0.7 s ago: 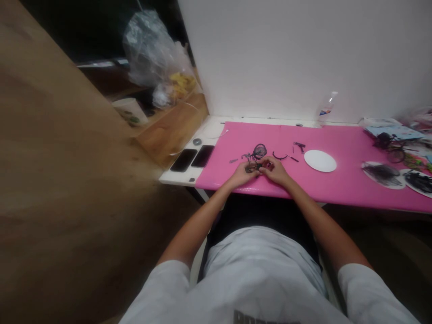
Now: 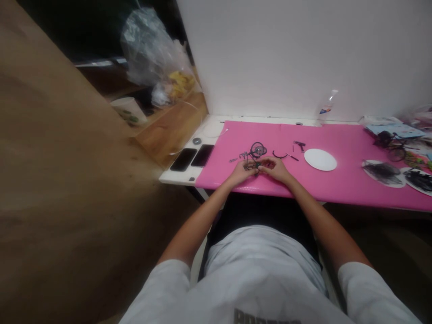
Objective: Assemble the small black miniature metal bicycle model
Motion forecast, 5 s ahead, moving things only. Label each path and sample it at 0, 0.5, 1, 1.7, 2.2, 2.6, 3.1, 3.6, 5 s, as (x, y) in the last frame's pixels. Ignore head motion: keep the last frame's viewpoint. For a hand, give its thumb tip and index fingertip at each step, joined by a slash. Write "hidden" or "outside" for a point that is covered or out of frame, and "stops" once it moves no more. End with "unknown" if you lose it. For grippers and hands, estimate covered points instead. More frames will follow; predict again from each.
miniature bicycle frame with front wheel: (252, 159) (252, 160) (252, 160) (252, 160) (252, 160) (252, 160) (252, 160) (252, 159) (243, 156)
left hand: (259, 171)/(259, 164) (259, 171)/(259, 165) (260, 171)/(260, 165) (259, 170)/(259, 166) (260, 171)/(259, 168) (260, 170)/(258, 168) (259, 170)/(258, 167) (259, 170)/(259, 167) (253, 163)/(251, 159)

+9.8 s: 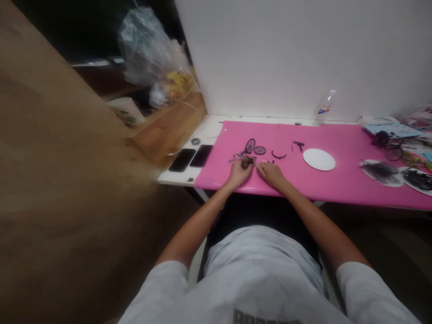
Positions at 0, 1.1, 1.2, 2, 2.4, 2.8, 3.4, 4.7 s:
right hand: (256, 166)/(258, 171) (257, 167)/(258, 168) (257, 166)/(258, 167) (260, 162)/(259, 163) stops

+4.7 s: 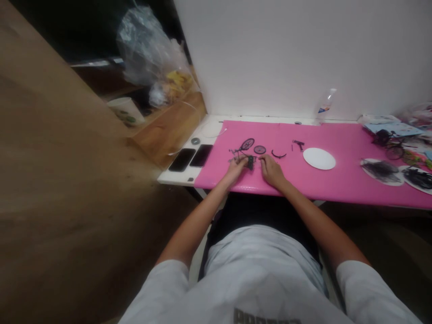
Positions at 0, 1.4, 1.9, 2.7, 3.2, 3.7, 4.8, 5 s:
left hand: (250, 157)/(251, 157) (251, 149)/(251, 146) (250, 148)/(251, 146) (251, 149)/(253, 149) stops
right hand: (262, 161)/(259, 160) (255, 158)/(258, 163) (255, 160)/(256, 162) (256, 162)/(256, 164) (257, 161)/(257, 166) (257, 163)/(256, 168) (255, 164)/(254, 164) (255, 164)/(256, 164)

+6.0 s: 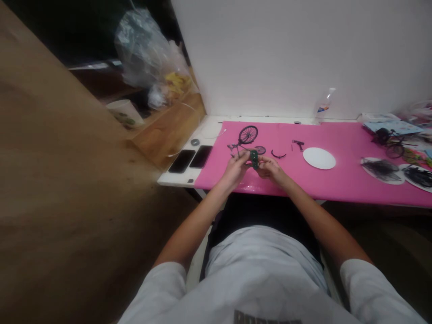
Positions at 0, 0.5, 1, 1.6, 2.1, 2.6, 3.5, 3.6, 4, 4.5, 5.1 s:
miniature bicycle frame with front wheel: (245, 148) (244, 148) (244, 148) (243, 148) (242, 148) (240, 148) (239, 156) (240, 156) (241, 157) stops
left hand: (252, 150)/(254, 150) (256, 158)/(253, 150) (256, 158)/(254, 150) (255, 157)/(253, 150) (254, 157)/(252, 149) (252, 156)/(249, 149) (249, 162)/(246, 158) (250, 162)/(246, 159) (251, 164)/(250, 159) stops
right hand: (259, 165)/(257, 163) (260, 164)/(260, 164) (260, 164)/(259, 164) (257, 164)/(259, 163) (256, 163)/(259, 163) (267, 149)/(267, 155) (283, 155)/(284, 154) (286, 152)/(285, 153) (283, 155)/(281, 152) (273, 164)/(268, 159) (268, 162)/(265, 164)

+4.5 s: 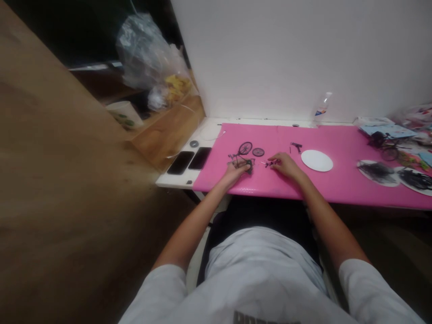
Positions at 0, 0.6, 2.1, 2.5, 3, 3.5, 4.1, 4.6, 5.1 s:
right hand: (271, 166)/(267, 161) (267, 164)/(263, 166) (259, 165)/(255, 161) (261, 166)/(258, 165) (260, 164)/(260, 168) (258, 164)/(255, 166) (254, 166)/(253, 167) stops

